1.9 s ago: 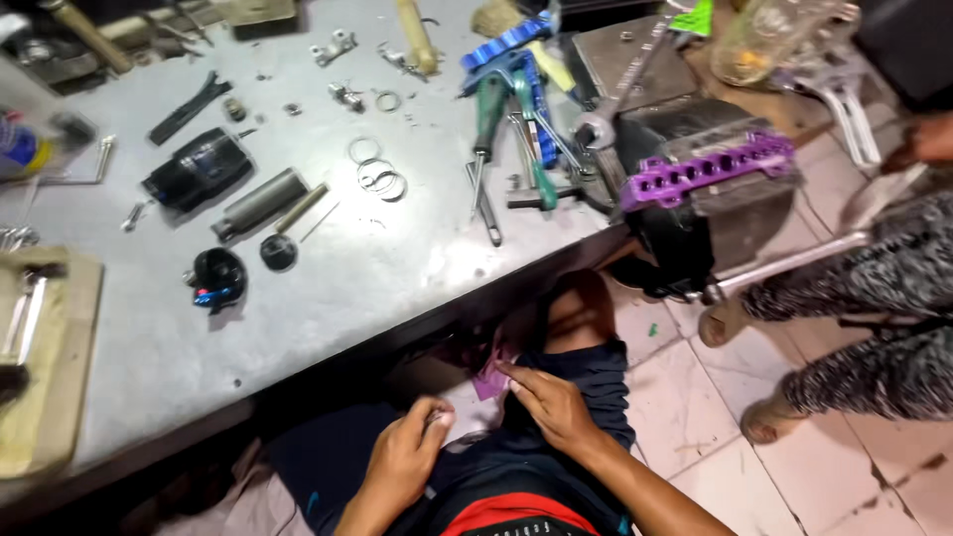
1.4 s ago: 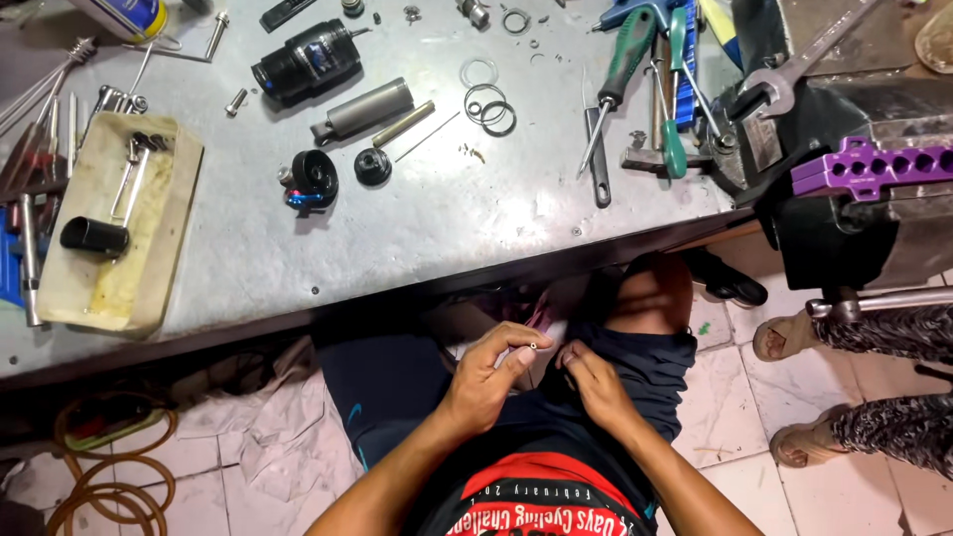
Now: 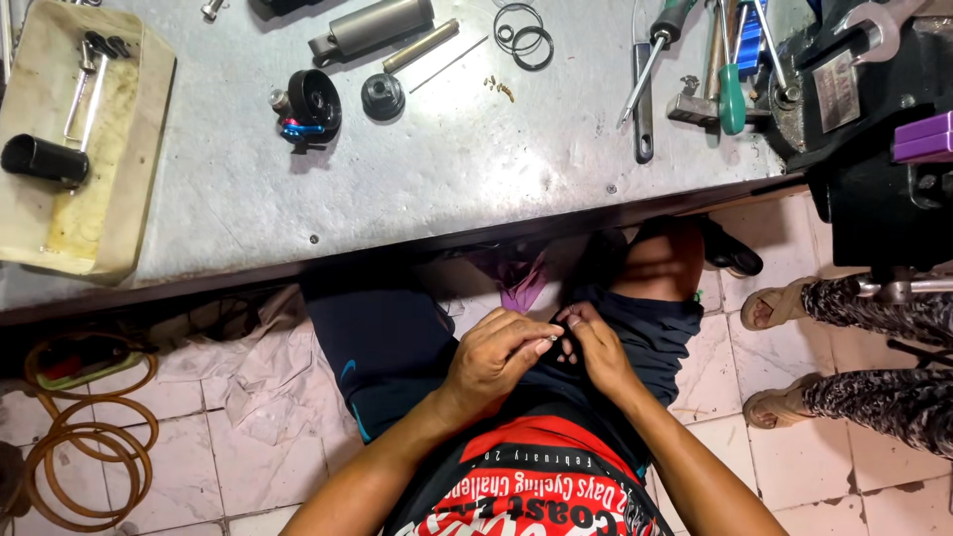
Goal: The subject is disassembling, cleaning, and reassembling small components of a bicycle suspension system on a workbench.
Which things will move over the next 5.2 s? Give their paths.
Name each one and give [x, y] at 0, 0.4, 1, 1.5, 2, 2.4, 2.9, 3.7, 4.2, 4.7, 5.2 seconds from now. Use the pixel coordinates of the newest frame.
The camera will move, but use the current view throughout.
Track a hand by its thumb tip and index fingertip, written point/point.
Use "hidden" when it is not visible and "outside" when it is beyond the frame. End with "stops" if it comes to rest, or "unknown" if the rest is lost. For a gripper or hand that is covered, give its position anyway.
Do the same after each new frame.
right hand: [571, 318]/[554, 318] [564, 322]/[552, 322] [573, 337]/[558, 323] [547, 352]/[541, 345] [540, 353]/[544, 352] [540, 349]/[543, 350] [538, 349]/[539, 352] [545, 354]/[549, 351] [544, 355]/[549, 351] [540, 356]/[549, 357] [567, 342]/[562, 334]

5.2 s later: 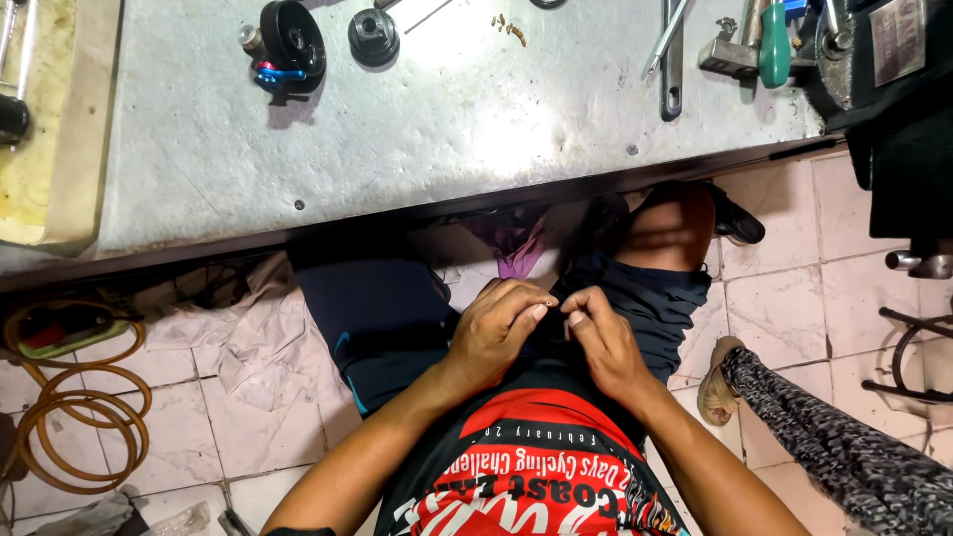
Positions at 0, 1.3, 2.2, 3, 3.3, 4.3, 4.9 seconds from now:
small metal valve fitting: [546, 305] [545, 316] [544, 319] stops
left hand: [543, 305]/[553, 302] [537, 317]/[544, 314] [542, 323]/[546, 319] [539, 326]/[541, 318] [540, 327]/[546, 319] stops
right hand: [570, 314]/[565, 305] [569, 322]/[559, 317] [572, 327]/[562, 321] [577, 325]/[567, 322] [573, 329]/[563, 322] stops

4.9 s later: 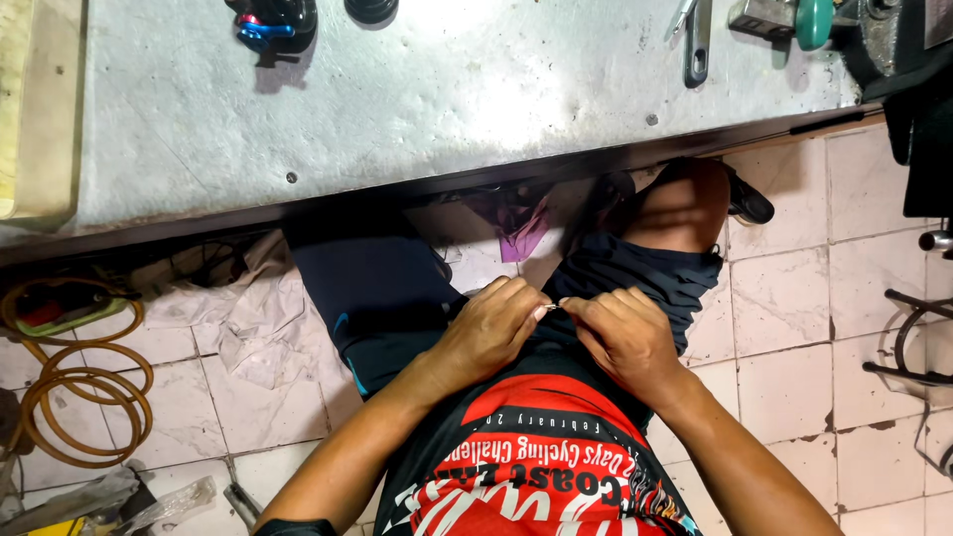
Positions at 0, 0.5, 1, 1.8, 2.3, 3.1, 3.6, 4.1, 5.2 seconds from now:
small metal valve fitting: [549, 307] [548, 309] [548, 308] [535, 303] [548, 290] [573, 264] [567, 267] [565, 269] [566, 282]
thin dark metal pin tool: [558, 305] [558, 306] [557, 308] [574, 292] [584, 277] [597, 257] stops
left hand: [545, 310]/[549, 308] [546, 313]/[547, 309] [544, 311]/[545, 307] [534, 307]/[539, 299] [575, 494]/[612, 476] [576, 279]/[582, 269] [563, 269]/[569, 260] [561, 273]/[566, 262] [566, 282]/[566, 274]
right hand: [573, 317]/[565, 310] [570, 316]/[564, 313] [570, 316]/[562, 314] [593, 299]/[583, 291] [620, 271]/[614, 264] [609, 266]/[605, 259] [606, 260]/[604, 254] [601, 259]/[601, 253] unknown

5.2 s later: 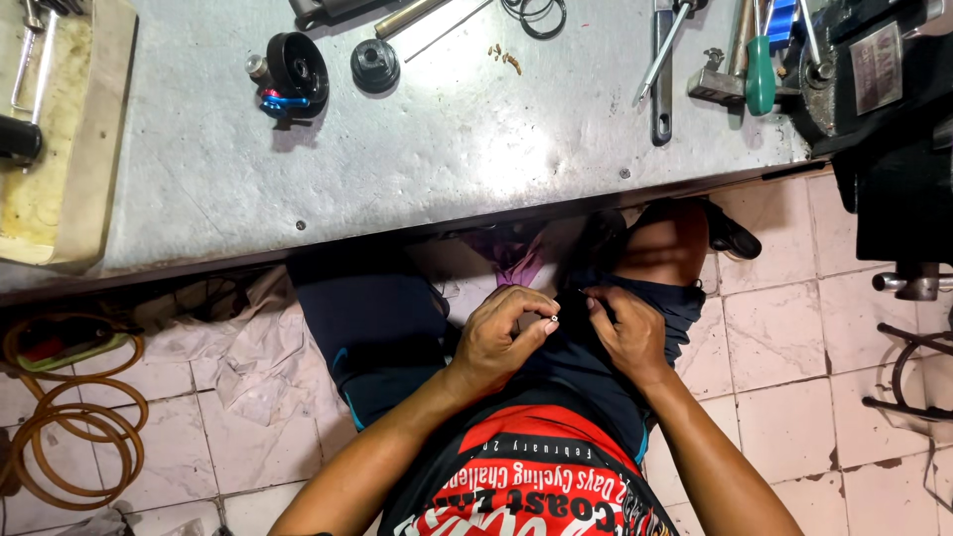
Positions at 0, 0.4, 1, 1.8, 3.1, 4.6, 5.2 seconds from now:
thin dark metal pin tool: [580, 297] [579, 299] [562, 327] [562, 329] [567, 334] hidden hidden
left hand: [555, 318]/[554, 310] [549, 322]/[549, 314] [548, 327]/[549, 324] [550, 333]/[552, 332] [554, 336]/[551, 333] [551, 333]/[556, 325] [552, 331]/[566, 325]

